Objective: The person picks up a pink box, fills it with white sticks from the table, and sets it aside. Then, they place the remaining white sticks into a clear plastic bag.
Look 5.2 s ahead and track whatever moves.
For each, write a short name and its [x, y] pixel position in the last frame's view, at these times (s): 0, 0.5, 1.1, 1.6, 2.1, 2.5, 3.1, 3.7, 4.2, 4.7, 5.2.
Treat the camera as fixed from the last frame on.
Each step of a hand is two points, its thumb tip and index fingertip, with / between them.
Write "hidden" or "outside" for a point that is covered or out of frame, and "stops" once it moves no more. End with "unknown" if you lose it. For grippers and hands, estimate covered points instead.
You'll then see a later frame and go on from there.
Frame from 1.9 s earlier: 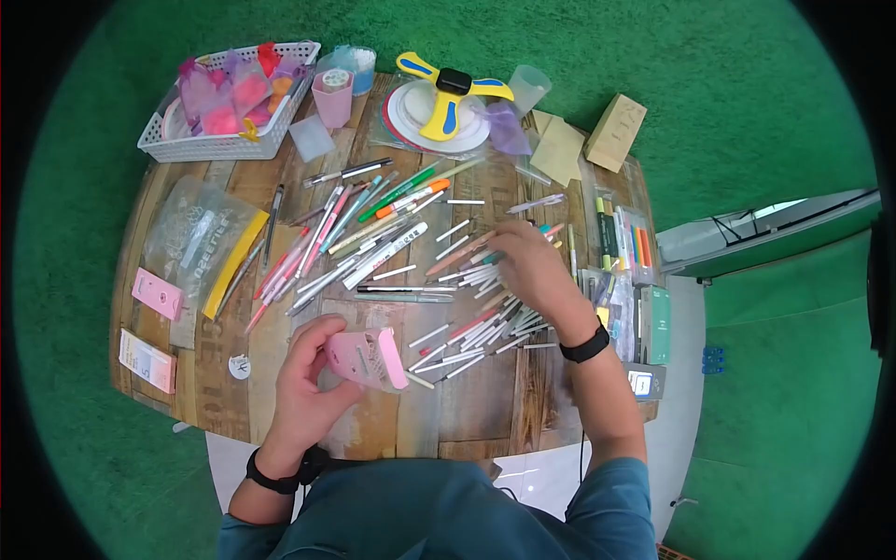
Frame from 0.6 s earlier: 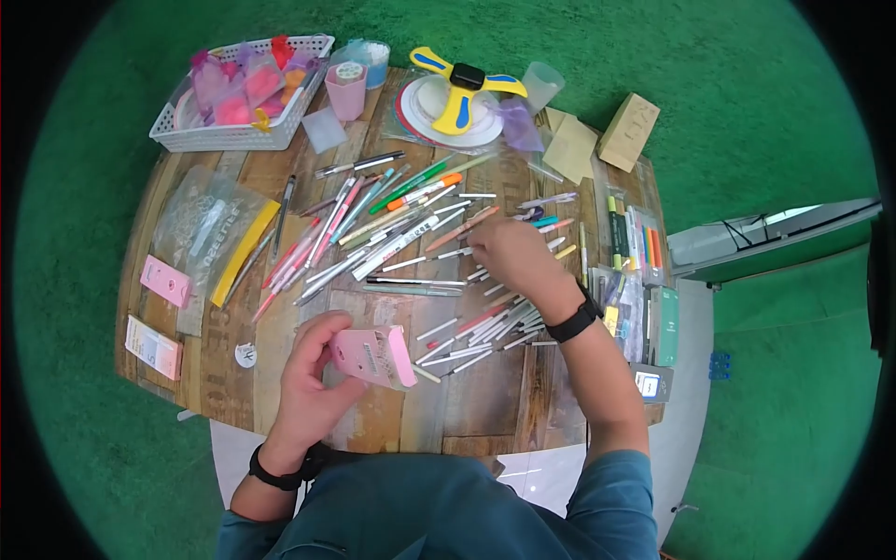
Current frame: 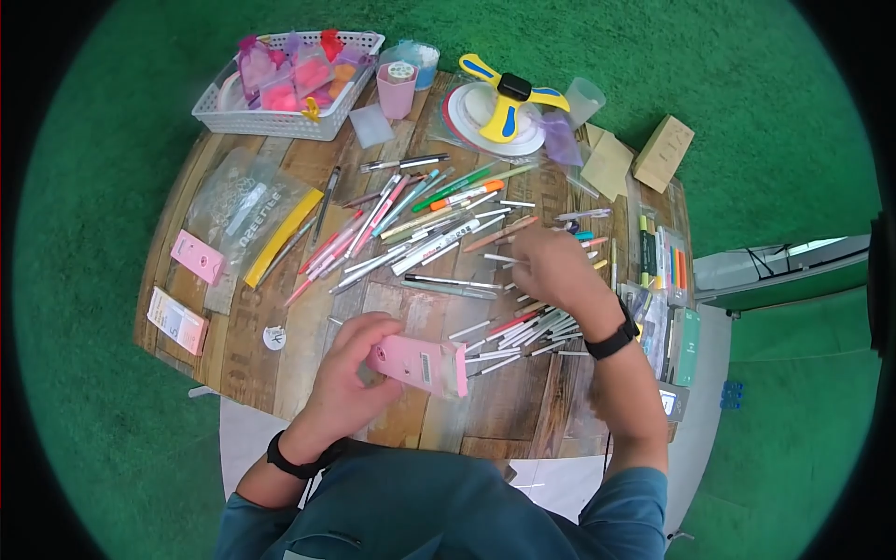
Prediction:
pink box: [417, 364] [410, 346] [413, 362] [413, 353] [417, 356] [415, 358] [414, 362] [425, 350] [416, 371] [431, 366] [457, 380]
white stick: [501, 259] [476, 364] [472, 375] hidden hidden hidden hidden hidden hidden hidden hidden
left hand: [395, 380]/[399, 329] [392, 368]/[387, 316] [409, 384]/[395, 318] [409, 379]/[403, 320] [407, 379]/[401, 323] [405, 378]/[397, 326] [405, 380]/[402, 330] [416, 385]/[413, 322] [413, 392]/[411, 321] [414, 384]/[414, 332] [421, 386]/[432, 344]
right hand: [523, 268]/[521, 260] [523, 384]/[520, 379] [509, 409]/[503, 401] [463, 390]/[472, 357] [458, 391]/[463, 361] [458, 389]/[463, 353] [459, 393]/[457, 360] [543, 356]/[543, 335] [532, 354]/[529, 340] [464, 411]/[465, 367] [491, 407]/[493, 367]

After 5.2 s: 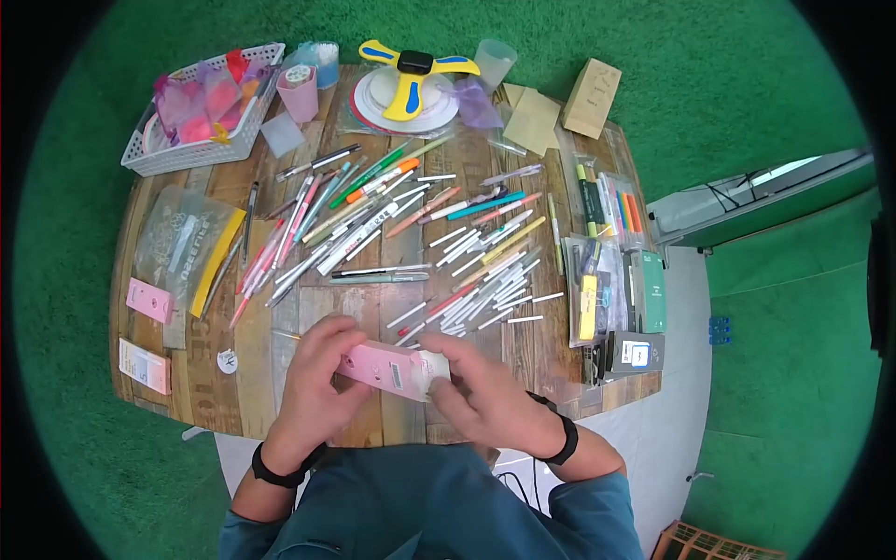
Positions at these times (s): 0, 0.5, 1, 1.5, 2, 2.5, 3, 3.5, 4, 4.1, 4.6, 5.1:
pink box: [392, 370] [347, 333] [330, 326] [339, 334] [360, 358] [369, 353] [368, 353] [356, 358] [375, 375] [373, 376] [386, 385] [391, 392]
white stick: hidden hidden hidden hidden [411, 394] [412, 365] [396, 354] [375, 368] hidden hidden hidden hidden
left hand: [363, 382]/[360, 338] [345, 368]/[325, 311] [338, 364]/[312, 307] [340, 373]/[318, 314] [367, 388]/[345, 325] [367, 384]/[347, 326] [365, 385]/[347, 326] [360, 378]/[339, 327] [369, 402]/[362, 350] [370, 401]/[363, 348] [366, 397]/[360, 347] [371, 407]/[376, 359]
right hand: [430, 393]/[424, 350] [478, 249]/[473, 243] [498, 225]/[491, 211] [451, 266]/[447, 260] [426, 413]/[418, 405] [425, 387]/[413, 379] [401, 367]/[391, 350] [383, 388]/[370, 332] [410, 402]/[396, 372] [407, 399]/[402, 368] [418, 380]/[406, 363] [421, 407]/[405, 376]

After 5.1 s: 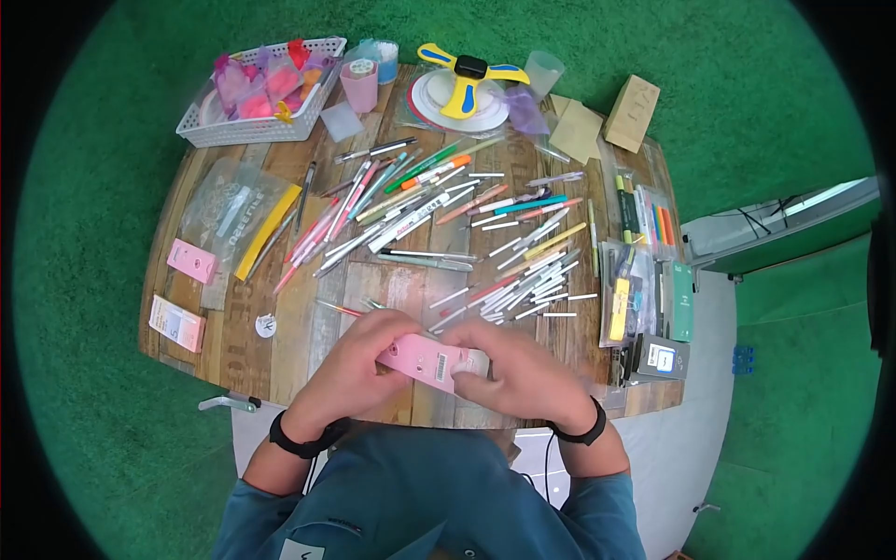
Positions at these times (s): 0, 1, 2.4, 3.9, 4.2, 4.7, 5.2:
pink box: [430, 363] [437, 373] [288, 251] [283, 255] [270, 259] [283, 258] [272, 263]
thin white pen with black cap: [427, 253] [427, 253] [427, 253] [428, 275] [433, 275] [431, 271] [429, 268]
left hand: [406, 379]/[419, 331] [416, 397]/[430, 339] [321, 294]/[291, 247] [312, 295]/[283, 248] [301, 298]/[271, 252] [311, 301]/[281, 253] [306, 305]/[272, 256]
right hand: [458, 378]/[446, 346] [460, 361]/[447, 317] [478, 275]/[473, 237] [433, 252]/[430, 218] [456, 255]/[451, 224] [434, 280]/[422, 243] [449, 279]/[441, 243]

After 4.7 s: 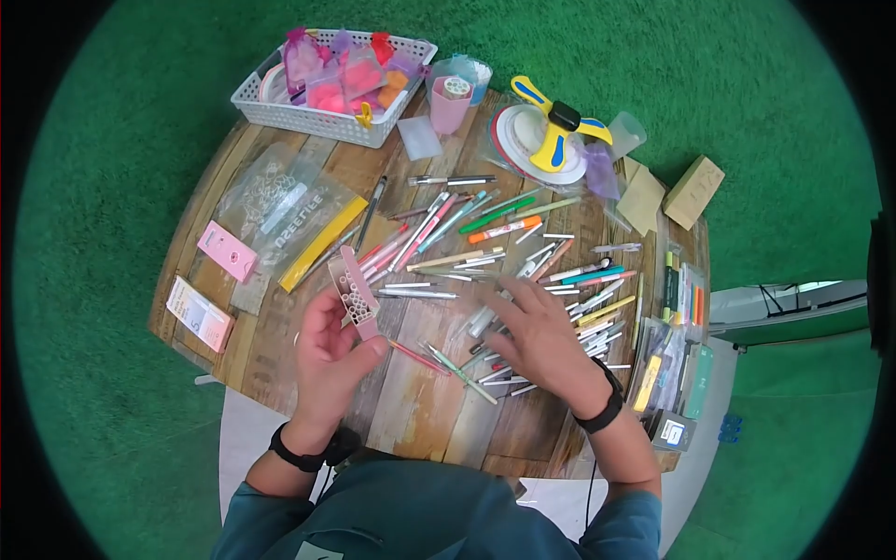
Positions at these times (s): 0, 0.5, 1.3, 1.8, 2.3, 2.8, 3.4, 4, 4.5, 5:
pink box: [354, 293] [340, 295] [368, 301] [375, 302] [368, 304] [390, 317] [401, 344] [404, 346] [435, 353] [441, 361]
left hand: [382, 347]/[351, 285] [375, 349]/[339, 285] [392, 356]/[362, 290] [395, 354]/[366, 289] [392, 356]/[367, 294] [415, 371]/[388, 306] [408, 390]/[387, 324] [412, 389]/[395, 326] [433, 395]/[420, 331] [434, 397]/[423, 337]
right hand: [499, 338]/[496, 299] [517, 341]/[517, 305] [501, 331]/[501, 297] [496, 330]/[497, 289] [556, 363]/[561, 335] [548, 417]/[549, 396] [545, 396]/[544, 374] [585, 389]/[587, 375] [528, 387]/[522, 375] [521, 379]/[518, 374]

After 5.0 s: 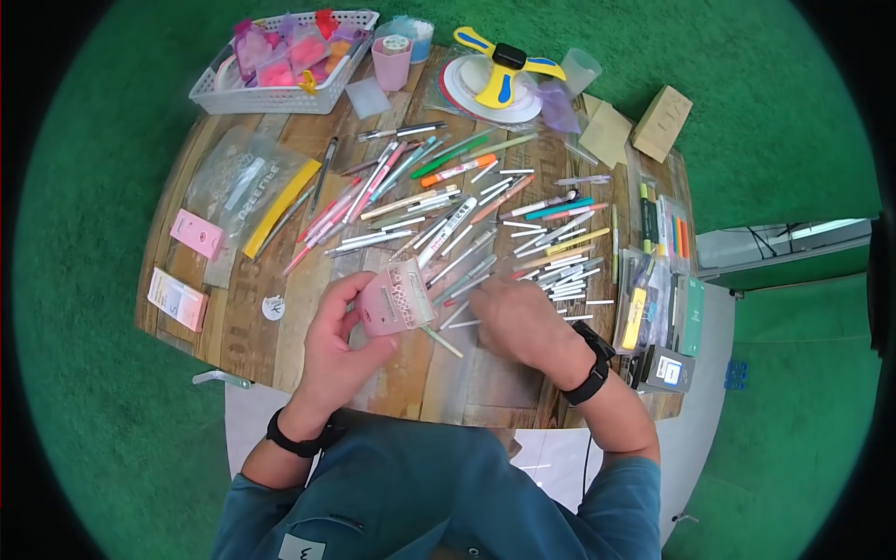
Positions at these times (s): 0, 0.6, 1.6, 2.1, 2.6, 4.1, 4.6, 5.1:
pink box: [395, 300] [419, 326] [421, 328] [449, 345] [421, 317] [400, 297] stops
white stick: hidden [539, 360] [445, 314] hidden hidden hidden hidden hidden
left hand: [393, 339]/[374, 276] [404, 345]/[398, 291] [422, 360]/[409, 292] [426, 362]/[427, 305] [419, 348]/[405, 282] [402, 335]/[389, 275] stops
right hand: [490, 318]/[487, 314] [533, 370]/[581, 307] [459, 358]/[462, 318] [474, 388]/[483, 337] [566, 314]/[575, 285] [554, 258]/[550, 238] [595, 247]/[594, 236] [554, 374]/[566, 349]

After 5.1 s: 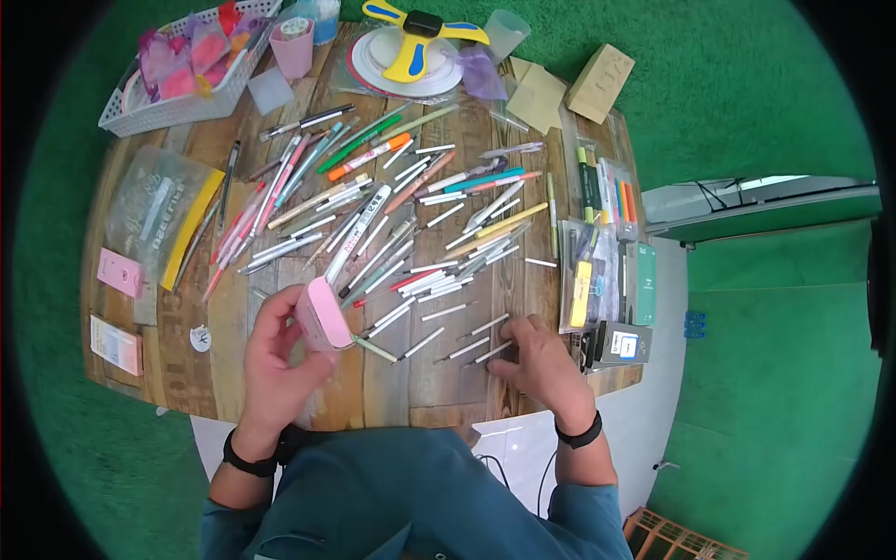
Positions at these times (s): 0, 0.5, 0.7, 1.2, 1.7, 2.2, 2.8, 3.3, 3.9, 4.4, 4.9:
pink box: [322, 316] [315, 318] [311, 316] [310, 314] [308, 314] [315, 315] [319, 312] [317, 315] [337, 320] [346, 332] [336, 327]
white stick: hidden hidden hidden hidden hidden hidden hidden hidden [390, 347] [387, 368] [368, 371]
gray pen: hidden hidden hidden [457, 301] [500, 316] stops
right hand: [498, 365]/[509, 337] [447, 310]/[454, 269] [487, 297]/[501, 253] [472, 289]/[474, 262] [529, 305]/[539, 285] [501, 263]/[499, 254] [471, 235]/[474, 236] [471, 236]/[474, 230] [433, 365]/[429, 357] [417, 381]/[405, 365] [399, 386]/[383, 356]

